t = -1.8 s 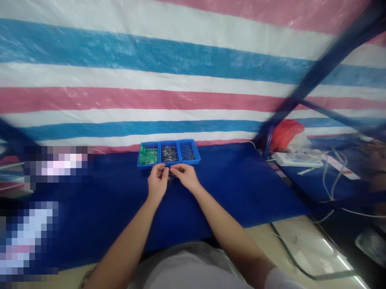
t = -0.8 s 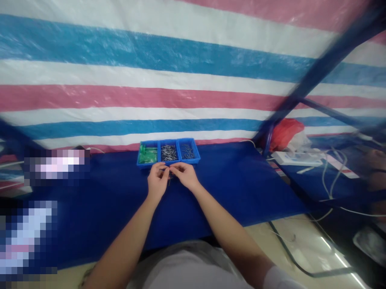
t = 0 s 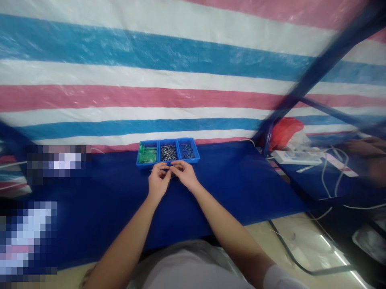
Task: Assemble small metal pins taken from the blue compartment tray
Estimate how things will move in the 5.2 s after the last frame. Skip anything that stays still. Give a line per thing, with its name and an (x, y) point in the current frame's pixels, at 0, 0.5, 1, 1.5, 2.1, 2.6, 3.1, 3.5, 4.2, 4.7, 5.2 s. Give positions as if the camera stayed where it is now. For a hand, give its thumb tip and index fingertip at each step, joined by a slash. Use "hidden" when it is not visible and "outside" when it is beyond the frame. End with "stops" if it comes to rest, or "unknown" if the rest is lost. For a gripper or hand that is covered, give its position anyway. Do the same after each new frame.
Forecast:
right hand: (170, 167)/(170, 165) (170, 168)/(170, 167) (171, 167)/(171, 167) (170, 168)/(170, 167) (170, 168)/(171, 166) (170, 169)/(170, 168) (171, 168)/(171, 167) (172, 166)/(172, 166) (174, 163)/(173, 158) (170, 178)/(168, 177) (173, 176)/(167, 176)

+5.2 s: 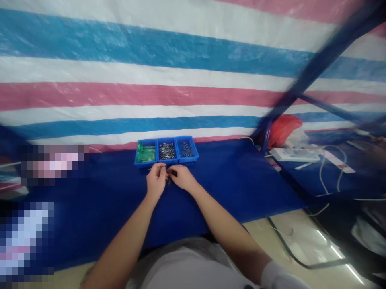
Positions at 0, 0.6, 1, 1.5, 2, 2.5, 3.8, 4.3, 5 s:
right hand: (172, 174)/(166, 175) (170, 168)/(166, 164) (168, 168)/(168, 164) (177, 158)/(172, 155) (173, 153)/(168, 155) (186, 144)/(181, 141) (168, 165)/(170, 164) (168, 164)/(170, 164) (168, 166)/(168, 171)

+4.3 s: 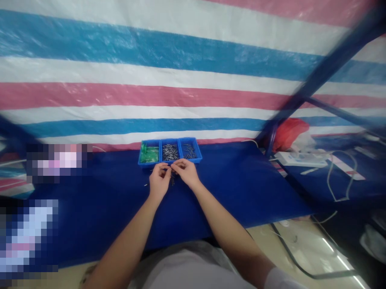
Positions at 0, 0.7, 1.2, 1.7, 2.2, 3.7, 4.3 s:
right hand: (171, 165)/(173, 165) (172, 167)/(171, 172) (169, 169)/(168, 166) (170, 170)/(168, 171) (172, 166)/(173, 173) (171, 168)/(169, 165) (171, 166)/(172, 166)

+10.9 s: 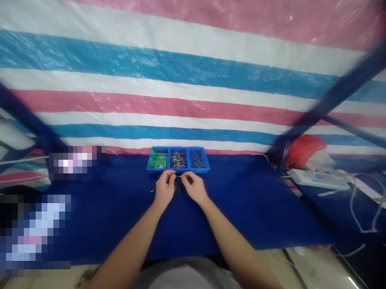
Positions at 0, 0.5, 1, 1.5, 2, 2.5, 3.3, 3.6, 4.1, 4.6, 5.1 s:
left hand: (174, 175)/(175, 172) (174, 174)/(174, 172) (175, 175)/(175, 172) (176, 175)/(173, 171) (176, 175)/(175, 173) (178, 176)/(175, 171) (179, 176)/(178, 174) (178, 176)/(178, 178) (177, 175)/(176, 183) (180, 178)/(181, 177) (177, 176)/(179, 180)

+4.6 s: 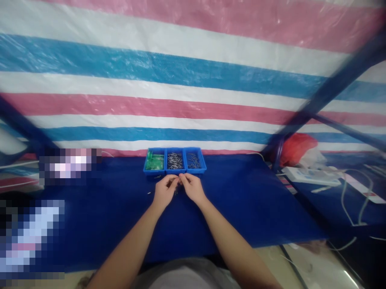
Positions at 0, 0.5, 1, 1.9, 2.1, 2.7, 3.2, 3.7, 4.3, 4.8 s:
left hand: (178, 179)/(178, 179) (174, 177)/(176, 182) (175, 177)/(175, 176) (172, 175)/(173, 182) (172, 175)/(174, 181) (174, 177)/(174, 179) (174, 176)/(174, 178) (173, 176)/(172, 184) (175, 177)/(175, 179) (172, 176)/(173, 184)
right hand: (181, 174)/(180, 183) (179, 177)/(177, 177) (180, 174)/(178, 182) (180, 176)/(178, 174) (180, 176)/(178, 175) stops

